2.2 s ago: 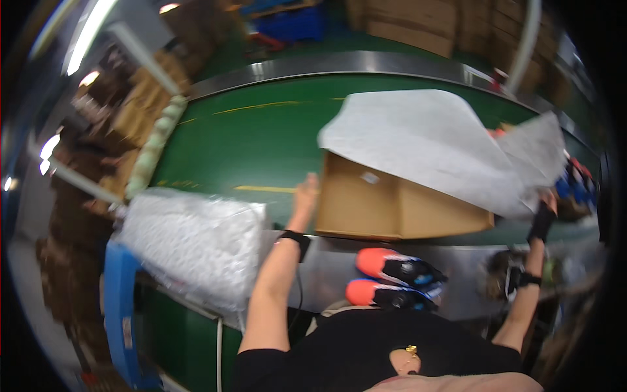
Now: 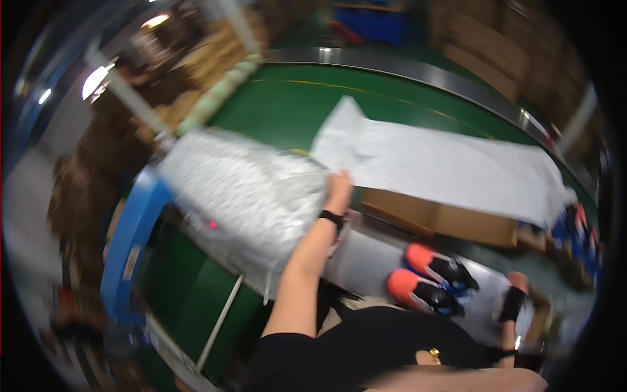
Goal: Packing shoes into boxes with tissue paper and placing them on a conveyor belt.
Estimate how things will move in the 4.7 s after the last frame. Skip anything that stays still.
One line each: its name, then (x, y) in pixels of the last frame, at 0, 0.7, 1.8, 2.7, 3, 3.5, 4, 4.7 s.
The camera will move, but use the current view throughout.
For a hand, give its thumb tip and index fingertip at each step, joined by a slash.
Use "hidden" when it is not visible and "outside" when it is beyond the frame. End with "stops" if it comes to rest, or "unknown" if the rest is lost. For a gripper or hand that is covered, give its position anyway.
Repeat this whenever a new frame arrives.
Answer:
brown 361° kids shoebox: (421, 214) (421, 214) (421, 214) (421, 214) (421, 214) (430, 175) (422, 175) (447, 218)
white patterned tissue sheet: (441, 171) (444, 157) (456, 163) (462, 178) (462, 178) (462, 178) hidden hidden
blue and orange sneaker: (423, 293) (395, 263) hidden hidden hidden hidden hidden hidden
blue and orange sneaker: (439, 268) (439, 268) (439, 268) (404, 226) (394, 156) (427, 180) hidden hidden
left hand: (346, 169)/(345, 181) (366, 186)/(365, 188) (414, 182)/(418, 169) (389, 244)/(407, 216) (381, 152)/(389, 156) (416, 171)/(413, 181) (391, 158)/(392, 166) (407, 206)/(415, 201)
right hand: (485, 277)/(489, 270) (417, 290)/(431, 291) (469, 195)/(477, 199) (406, 246)/(426, 222) (424, 233)/(434, 218) (446, 219)/(453, 218) (423, 218)/(424, 201) (390, 252)/(400, 232)

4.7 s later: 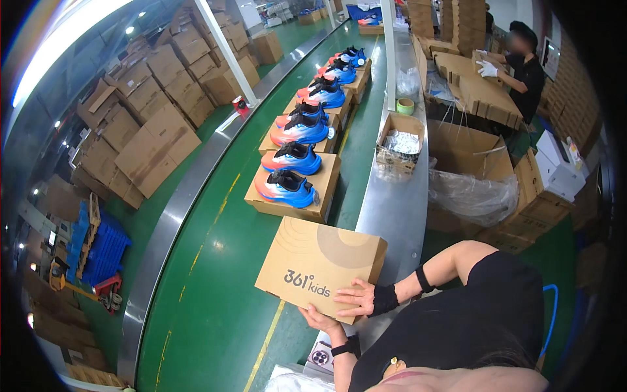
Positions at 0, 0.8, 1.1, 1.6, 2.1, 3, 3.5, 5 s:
brown 361° kids shoebox: (321, 269) (256, 356) outside outside hidden hidden hidden hidden
brown 361° kids shoebox: (304, 184) (304, 184) (304, 184) (304, 184) (293, 195) (290, 256) stops
blue and orange sneaker: (285, 189) (285, 189) (285, 195) (359, 268) (394, 271) stops
blue and orange sneaker: (292, 159) (292, 159) (283, 162) (328, 257) (364, 275) stops
small white desiccant packet: hidden hidden hidden hidden hidden hidden (396, 129) (300, 265)
left hand: (309, 307)/(302, 297) outside outside (341, 348)/(327, 357) (358, 279)/(347, 281) (330, 292)/(324, 294) (289, 391)/outside (257, 353)/(262, 350)
right hand: (357, 317)/(339, 314) (325, 207)/(325, 200) (289, 185)/(275, 157) (357, 253)/(338, 260) (305, 243)/(295, 234) (389, 160)/(389, 160) (395, 140)/(395, 138) (379, 209)/(364, 200)

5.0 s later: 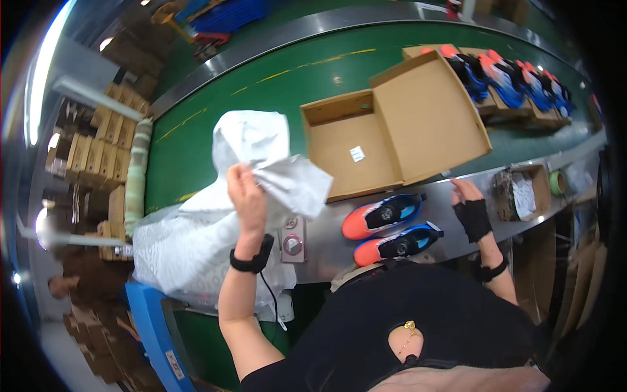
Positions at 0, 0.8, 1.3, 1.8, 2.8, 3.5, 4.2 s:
blue and orange sneaker: (397, 245) (397, 245) (397, 245) (397, 245) (326, 128) (292, 183) hidden
blue and orange sneaker: (382, 216) (382, 216) (382, 216) (382, 216) (382, 216) (382, 216) (343, 216)
white patterned tissue sheet: (250, 181) (406, 148) (376, 114) (393, 128) (363, 117) (345, 131) (339, 133)
left hand: (244, 170)/(251, 173) (325, 195)/(317, 172) (231, 137)/(229, 123) (283, 171)/(264, 157) (261, 148)/(250, 153) (285, 163)/(272, 138) (329, 228)/(331, 187)
right hand: (451, 200)/(452, 179) (515, 113)/(531, 115) (512, 107)/(526, 109) (513, 131)/(525, 147) (342, 155)/(353, 147) (385, 157)/(387, 140) (348, 229)/(339, 198)

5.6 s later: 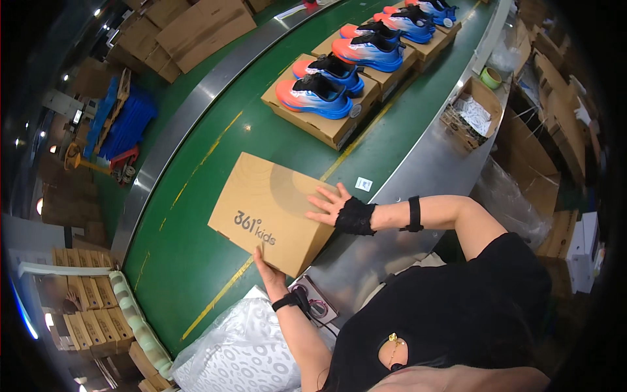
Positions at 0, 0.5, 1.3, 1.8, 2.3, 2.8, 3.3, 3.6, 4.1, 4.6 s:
brown 361° kids shoebox: (274, 214) (338, 222) (351, 215) (350, 220) (356, 216) outside hidden hidden hidden hidden
small white desiccant packet: (363, 184) hidden hidden hidden hidden (347, 201) (354, 253) (337, 276) hidden hidden
brown 361° kids shoebox: (323, 106) (323, 106) (323, 106) (323, 106) (323, 106) (323, 106) (323, 106) (323, 106) (323, 106) (374, 87)
blue and orange sneaker: (313, 98) (313, 98) (313, 98) (313, 98) (313, 98) (313, 98) (313, 98) (305, 109) (409, 182) (438, 197)
blue and orange sneaker: (328, 73) (328, 73) (328, 73) (328, 73) (328, 73) (328, 73) (328, 73) (312, 79) (408, 154) (426, 171)
left hand: (256, 248)/(265, 238) (299, 257)/(285, 244) (346, 259)/(340, 253) (354, 268)/(350, 266) (350, 266)/(349, 250) outside (344, 241)/(346, 233) (329, 265)/(332, 260) (284, 151)/(275, 164) (344, 133)/(337, 132)
right hand: (328, 216)/(308, 213) (412, 237)/(395, 240) (413, 241)/(401, 224) (402, 250)/(386, 248) (396, 181)/(377, 161) (351, 195)/(345, 195) (333, 209)/(324, 198) (307, 93)/(308, 88) (426, 184)/(412, 166) (448, 132)/(438, 119)

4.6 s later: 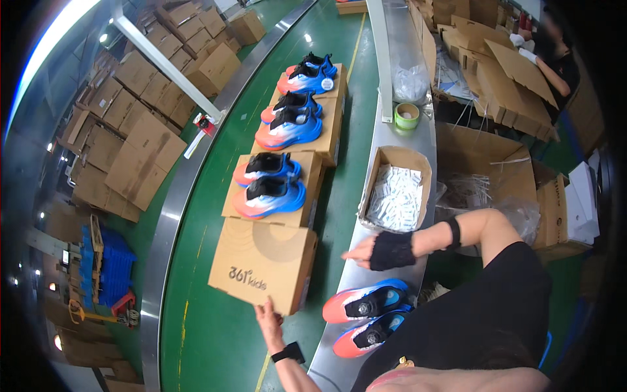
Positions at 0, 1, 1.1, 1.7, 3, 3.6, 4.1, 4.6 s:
brown 361° kids shoebox: (263, 265) (290, 277) (286, 275) (279, 290) (263, 334) (263, 334) (309, 327) (253, 332)
blue and orange sneaker: (372, 334) (372, 334) (372, 334) (372, 334) (372, 334) (372, 334) (372, 334) (339, 353)
white patterned tissue sheet: hidden hidden hidden hidden outside (249, 300) (274, 254) (263, 269)
left hand: (267, 299)/(263, 295) (297, 322)/(275, 318) (293, 328)/(272, 325) outside outside (269, 345)/(243, 348) (272, 353)/(282, 347) (277, 364)/(278, 362)
right hand: (363, 264)/(346, 256) (339, 198)/(344, 175) (335, 204)/(339, 180) (328, 329)/(311, 323) (290, 391)/(253, 372) (292, 148)/(302, 145) (361, 197)/(361, 177) (365, 340)/(363, 330)

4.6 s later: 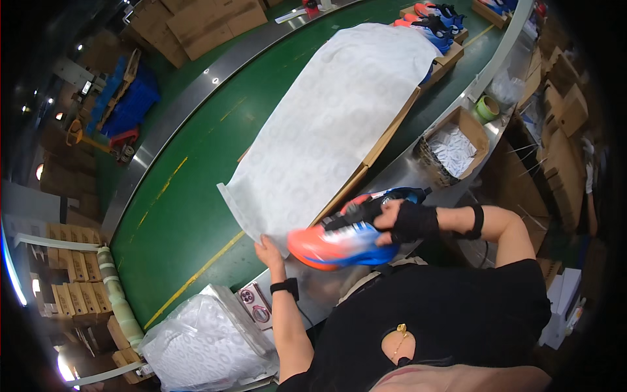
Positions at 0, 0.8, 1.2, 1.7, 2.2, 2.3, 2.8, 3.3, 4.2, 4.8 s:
brown 361° kids shoebox: (338, 191) (338, 191) (338, 191) (338, 191) (338, 191) (338, 191) (264, 180) (271, 189) (200, 380) outside
blue and orange sneaker: (382, 203) (372, 213) (379, 223) (357, 236) (291, 188) (271, 188) hidden hidden hidden hidden
white patterned tissue sheet: (323, 127) (308, 135) (303, 143) (303, 143) (303, 143) (303, 143) (303, 143) hidden hidden hidden
brown 361° kids shoebox: (402, 69) (402, 69) (402, 69) (402, 69) (402, 69) (402, 69) (402, 69) (402, 69) (393, 74) (341, 131)
blue and orange sneaker: (399, 65) (399, 65) (399, 65) (399, 65) (399, 65) (399, 65) (399, 65) (399, 65) (399, 65) (329, 134)
blue and orange sneaker: (406, 48) (406, 48) (406, 48) (406, 48) (406, 48) (406, 48) (406, 48) (406, 48) (406, 48) (349, 110)
left hand: (264, 233)/(264, 232) (303, 195)/(289, 180) (361, 233)/(345, 198) (338, 274)/(323, 222) (288, 208)/(279, 197) (264, 190)/(273, 188) (243, 209)/(250, 205) (267, 227)/(272, 230) outside/(233, 379) (251, 305)/(250, 296)
right hand: (383, 240)/(383, 230) (377, 221)/(359, 205) (388, 226)/(371, 211) (294, 209)/(314, 212) (326, 172)/(325, 182) (349, 201)/(348, 204) (329, 182)/(317, 165) (333, 192)/(313, 187) (404, 102)/(405, 105) (341, 175)/(341, 178)

